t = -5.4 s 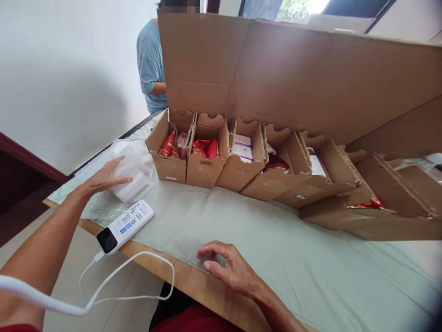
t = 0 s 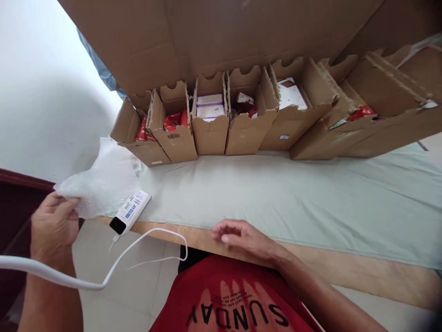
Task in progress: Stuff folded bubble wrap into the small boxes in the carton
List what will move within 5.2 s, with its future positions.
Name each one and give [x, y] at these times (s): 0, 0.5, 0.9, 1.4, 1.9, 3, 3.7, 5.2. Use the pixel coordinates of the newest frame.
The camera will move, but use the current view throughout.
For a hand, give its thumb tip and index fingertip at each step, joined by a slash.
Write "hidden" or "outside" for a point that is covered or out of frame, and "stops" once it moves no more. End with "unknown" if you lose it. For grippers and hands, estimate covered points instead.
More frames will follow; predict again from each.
bubble wrap sheet: [97, 187] [212, 171] [249, 177] [337, 279] hidden [325, 217] [289, 215] [289, 215]
left hand: [84, 193]/[75, 191] [124, 197]/[124, 193] unknown
right hand: [219, 234]/[212, 230] [224, 174]/[225, 174] [275, 191]/[271, 191] [386, 309]/[330, 274] unknown

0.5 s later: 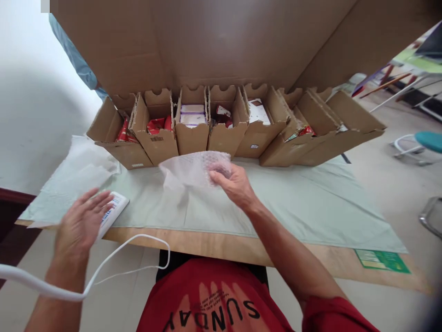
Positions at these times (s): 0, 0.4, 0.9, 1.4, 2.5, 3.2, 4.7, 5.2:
bubble wrap sheet: [193, 172] [226, 178] [289, 252] [417, 287] [288, 210] [261, 208] stops
right hand: [204, 175]/[205, 176] [246, 190]/[243, 190] [315, 269]/[284, 252] [431, 261]/[336, 234] [279, 171]/[277, 161] [223, 164]/[218, 155] [207, 164]/[204, 162] [229, 167]/[225, 167]

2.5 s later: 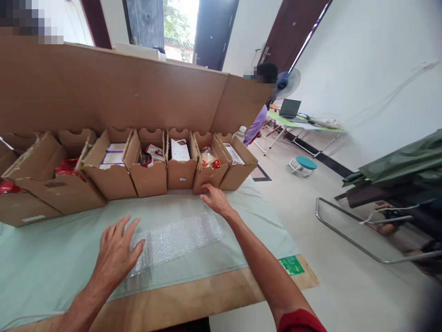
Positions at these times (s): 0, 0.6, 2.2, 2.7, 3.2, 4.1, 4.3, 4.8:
bubble wrap sheet: [178, 240] [142, 247] stops
small cardboard box with Super Meal pack: [236, 162] [236, 162] [236, 162] [236, 162] [236, 162] [235, 163] [234, 171] [204, 206]
left hand: [141, 236]/[139, 220] [102, 192]/[66, 185] unknown
right hand: [201, 196]/[199, 187] [149, 196]/[145, 187] [132, 197]/[130, 196] [156, 198]/[154, 199] [177, 198]/[175, 196] [243, 173]/[240, 168] [245, 179]/[242, 184] [174, 193]/[173, 198]

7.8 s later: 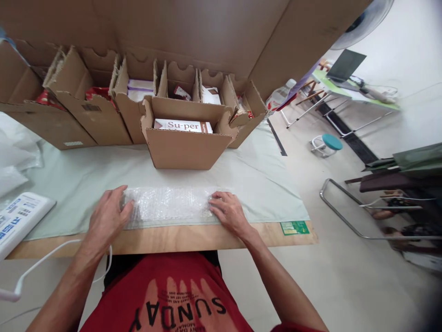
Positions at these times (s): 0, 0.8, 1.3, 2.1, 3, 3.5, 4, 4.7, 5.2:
bubble wrap sheet: [169, 206] [176, 214] [175, 213] [183, 201] [179, 202] [180, 204] [193, 201] [191, 199] [189, 201]
left hand: [132, 200]/[128, 187] [142, 187]/[143, 188] [151, 183]/[150, 189] [187, 205]/[189, 189] [146, 195]/[140, 180] [170, 245]/[176, 212] [140, 208]/[138, 211] [144, 194]/[134, 189] [138, 195]/[132, 201]
right hand: [212, 206]/[209, 203] [231, 182]/[225, 184] [155, 284]/[149, 280] [197, 195]/[198, 181] [220, 200]/[221, 186] [236, 226]/[227, 223] [252, 211]/[249, 210] [237, 202]/[239, 199] [238, 208]/[244, 211]

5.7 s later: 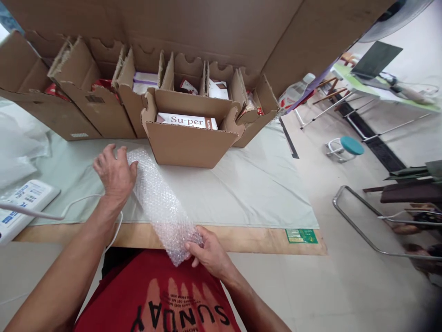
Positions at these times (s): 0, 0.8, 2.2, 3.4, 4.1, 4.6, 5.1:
bubble wrap sheet: [162, 205] [146, 204] [142, 184] [159, 198] [160, 199] [160, 210] [193, 198]
left hand: [134, 159]/[124, 147] [130, 228]/[143, 209] [137, 220]/[140, 210] [145, 213]/[144, 202] [145, 204]/[143, 196] [155, 207]/[156, 197] [188, 200]/[190, 170]
right hand: [184, 244]/[185, 240] [156, 242]/[155, 249] [157, 210]/[147, 207] [168, 229]/[162, 217] [163, 223]/[159, 208] [169, 217]/[166, 209] [206, 196]/[208, 198]

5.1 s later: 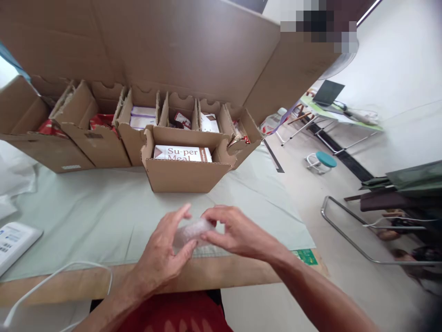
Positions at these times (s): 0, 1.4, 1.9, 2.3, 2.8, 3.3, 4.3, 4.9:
bubble wrap sheet: [192, 232] [216, 157] [216, 158] [244, 135] [258, 150] [300, 189] hidden hidden
small cardboard box with Super Meal pack: [185, 164] [185, 164] [188, 164] [198, 145] [216, 161] [278, 199] hidden [269, 142]
left hand: [187, 235]/[189, 205] [172, 178]/[165, 146] [171, 173]/[164, 158] [171, 155]/[158, 132] [181, 181]/[165, 149] [247, 226]/[236, 191] [254, 216]/[251, 199] [216, 240]/[226, 233]
right hand: [205, 231]/[208, 233] [221, 146]/[223, 150] [220, 177]/[218, 174] [250, 168]/[244, 162] [262, 184]/[257, 172] [329, 205]/[312, 190] unknown

